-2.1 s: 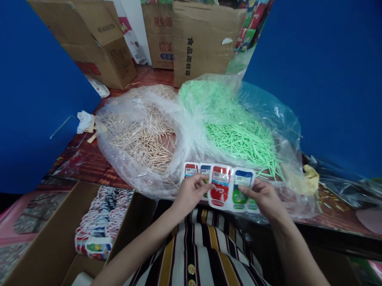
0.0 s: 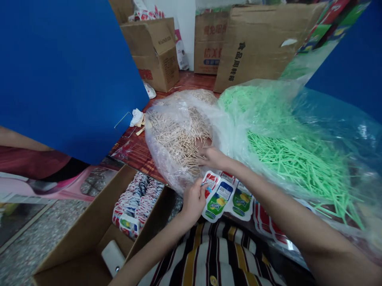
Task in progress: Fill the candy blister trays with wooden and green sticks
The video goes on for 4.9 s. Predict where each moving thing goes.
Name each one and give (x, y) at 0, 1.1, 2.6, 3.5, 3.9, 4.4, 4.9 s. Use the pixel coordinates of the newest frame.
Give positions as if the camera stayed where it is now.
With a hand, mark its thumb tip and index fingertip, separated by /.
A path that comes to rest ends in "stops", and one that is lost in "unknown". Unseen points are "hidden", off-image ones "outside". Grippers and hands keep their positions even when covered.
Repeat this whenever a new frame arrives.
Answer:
red and green candy blister tray: (214, 195) (205, 188) (202, 187) (200, 185) (198, 186) (209, 187) (221, 186)
bunch of wooden sticks: hidden (202, 150) (201, 160) (198, 155) (193, 170) hidden hidden
left hand: (205, 184)/(208, 189) (196, 179)/(195, 182) (193, 178)/(192, 179) (192, 175)/(191, 176) (192, 176)/(191, 176) (204, 184)/(203, 179) (217, 188)/(215, 182)
right hand: (198, 162)/(200, 161) (197, 151)/(199, 154) (194, 146)/(198, 153) (200, 152)/(200, 143) (199, 171)/(190, 163) (206, 179)/(201, 173) (224, 177)/(225, 179)

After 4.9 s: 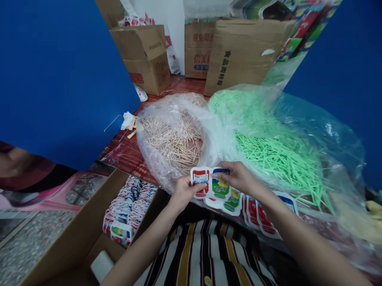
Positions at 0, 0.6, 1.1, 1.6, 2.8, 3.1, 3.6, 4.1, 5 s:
red and green candy blister tray: (211, 184) (217, 182) (220, 180) (221, 183) (232, 192) (235, 192) (232, 192) stops
left hand: (208, 185)/(206, 180) (216, 185)/(211, 178) (204, 180)/(207, 181) (202, 181)/(209, 185) (240, 188)/(236, 183) (242, 189)/(238, 184) (240, 190)/(233, 186) (237, 190)/(231, 185) (240, 190)/(235, 185)
right hand: (214, 175)/(215, 176) (222, 170)/(221, 172) (243, 191)/(233, 189) (242, 191)/(235, 189) (241, 181)/(243, 187) (249, 184)/(248, 188) (270, 147)/(273, 144) (282, 147)/(284, 150) (293, 138)/(286, 144)

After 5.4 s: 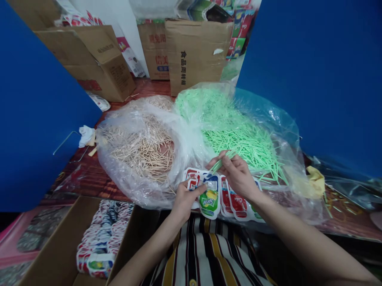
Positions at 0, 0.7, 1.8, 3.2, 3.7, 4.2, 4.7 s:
red and green candy blister tray: (202, 192) (198, 192) (196, 189) (236, 201) (240, 206) (240, 206) (230, 210)
bunch of green sticks: (220, 163) (213, 168) hidden hidden (257, 215) (258, 214) hidden
left hand: (208, 185)/(205, 180) (205, 186)/(201, 180) (197, 181)/(196, 179) (235, 199)/(234, 195) (228, 205)/(236, 205) (234, 214)/(236, 203) (224, 205)/(231, 204)
right hand: (224, 158)/(219, 158) (208, 172)/(204, 169) (208, 184)/(201, 175) (245, 204)/(245, 186) (264, 207)/(257, 207) (260, 212)/(252, 207) (263, 208)/(250, 202)

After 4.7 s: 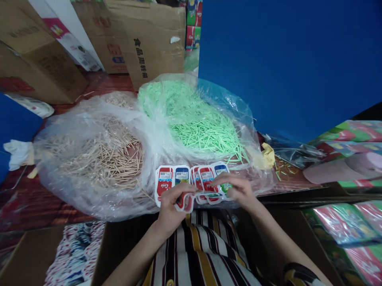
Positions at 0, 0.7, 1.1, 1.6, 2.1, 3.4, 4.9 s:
red and green candy blister tray: (197, 199) (195, 186) (197, 186) (197, 186) (199, 187) (196, 190) (208, 186)
red and green candy blister tray: (173, 183) (173, 183) (173, 183) (173, 183) (173, 183) (173, 183) (164, 188)
single green stick: hidden (239, 157) (220, 165) (220, 167) (218, 170) hidden hidden
left hand: (192, 196)/(197, 193) (193, 185)/(190, 189) (195, 186)/(191, 191) (195, 186)/(193, 189) (196, 187)/(195, 188) (196, 189)/(195, 187) (155, 177)/(155, 187)
right hand: (224, 189)/(214, 186) (239, 168)/(238, 151) (213, 173)/(222, 159) (216, 174)/(224, 162) (217, 174)/(222, 168) (204, 193)/(201, 185) (158, 168)/(164, 171)

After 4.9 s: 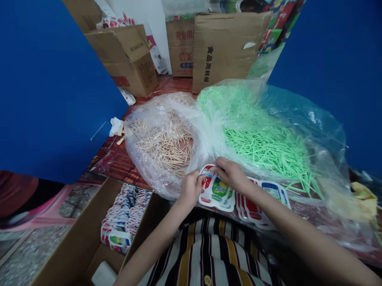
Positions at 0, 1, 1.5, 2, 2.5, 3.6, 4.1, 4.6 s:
red and green candy blister tray: (214, 188) (202, 190) (183, 189) (183, 188) (186, 187) stops
bunch of wooden sticks: hidden hidden hidden hidden (182, 150) (177, 155) (185, 166) (183, 168)
left hand: (205, 175)/(203, 184) (194, 179)/(196, 185) (176, 184)/(177, 184) (176, 181)/(178, 185) (178, 180)/(180, 184) (180, 175)/(182, 177) (182, 178)/(183, 180) (180, 181)/(181, 181)
right hand: (212, 168)/(215, 172) (194, 164)/(196, 167) (172, 164)/(175, 159) (182, 159)/(182, 157) (180, 154)/(181, 154) (172, 163)/(170, 164) (183, 150)/(177, 151) (182, 156)/(176, 154)

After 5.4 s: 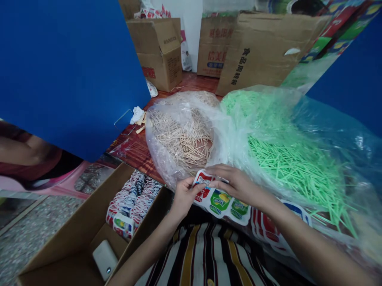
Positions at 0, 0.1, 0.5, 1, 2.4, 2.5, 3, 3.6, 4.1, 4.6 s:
red and green candy blister tray: (213, 195) (214, 194) (223, 199) (232, 203) (248, 201) (246, 201) (249, 206) (243, 199) stops
bunch of green sticks: hidden hidden hidden hidden hidden hidden hidden hidden (335, 182) (345, 170)
left hand: (207, 184)/(205, 184) (207, 184)/(206, 182) (213, 186)/(212, 185) (221, 186)/(220, 184) (250, 199)/(245, 186) (249, 193)/(245, 185) (259, 203)/(254, 197) (250, 198)/(244, 193) (248, 196)/(242, 189) (248, 197)/(241, 190)
right hand: (211, 185)/(202, 174) (214, 185)/(207, 169) (224, 189)/(213, 177) (231, 192)/(228, 190) (257, 190)/(253, 193) (258, 189)/(254, 192) (265, 195)/(262, 199) (315, 186)/(314, 183) (325, 177)/(333, 183) (333, 170)/(327, 179)

